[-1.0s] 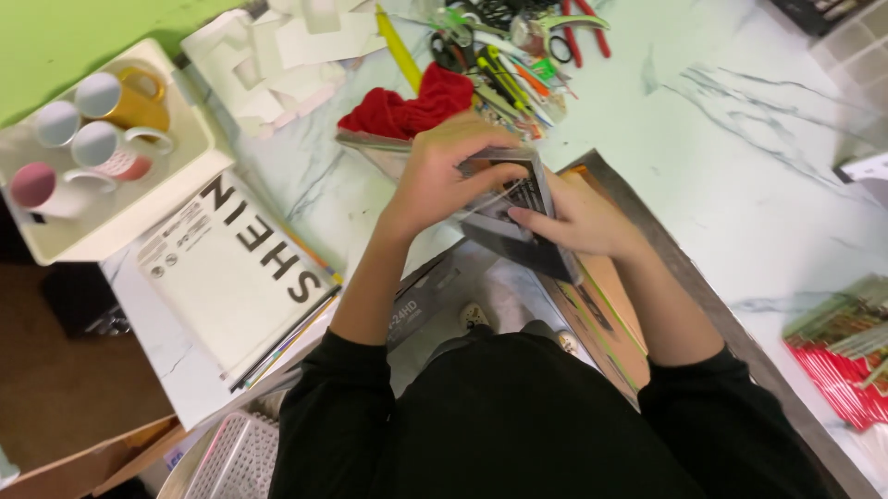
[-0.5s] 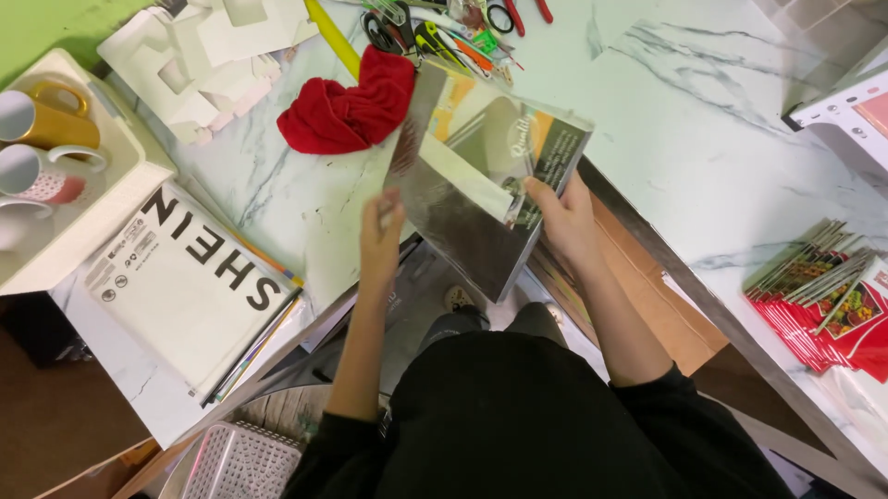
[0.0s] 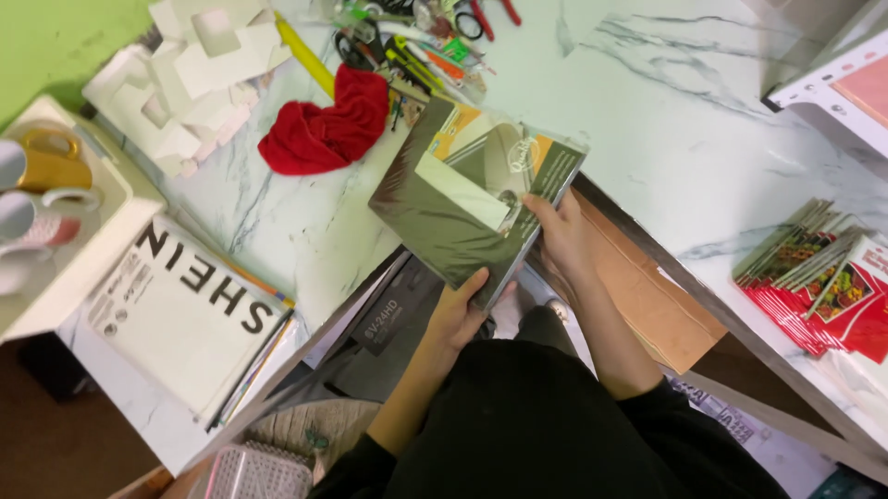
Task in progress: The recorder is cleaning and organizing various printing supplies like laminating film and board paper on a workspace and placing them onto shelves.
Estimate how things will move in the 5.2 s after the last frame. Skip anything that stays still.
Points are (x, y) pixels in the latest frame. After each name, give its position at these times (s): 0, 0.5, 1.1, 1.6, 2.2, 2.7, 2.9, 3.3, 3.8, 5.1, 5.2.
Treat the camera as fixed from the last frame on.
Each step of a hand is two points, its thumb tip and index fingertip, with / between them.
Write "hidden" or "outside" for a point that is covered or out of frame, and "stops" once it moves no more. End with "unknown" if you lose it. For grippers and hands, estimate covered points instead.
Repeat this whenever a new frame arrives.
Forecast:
black laminating film pack: (476, 198) (680, 191) outside outside outside outside outside outside outside outside outside
left hand: (483, 269)/(498, 249) (599, 288)/(610, 267) outside outside outside outside outside outside outside outside outside
right hand: (530, 195)/(530, 180) (674, 241)/(680, 233) outside outside outside outside outside outside outside outside outside

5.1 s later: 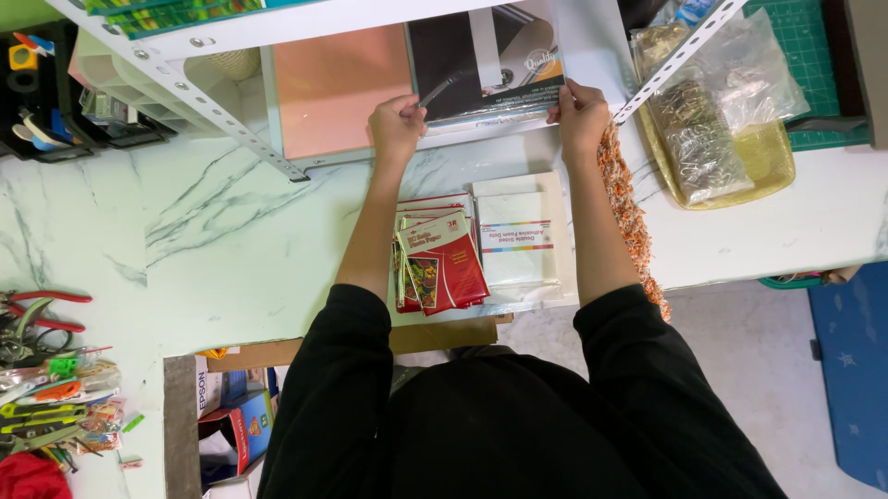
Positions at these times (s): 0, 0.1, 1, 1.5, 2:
black laminating film pack: (486, 58) (485, 59) (456, 140) hidden hidden
left hand: (423, 109)/(417, 96) (421, 110)/(415, 96) (262, 362)/(252, 336) outside outside
right hand: (563, 87)/(565, 80) (563, 86)/(563, 80) (273, 361)/(245, 330) outside outside

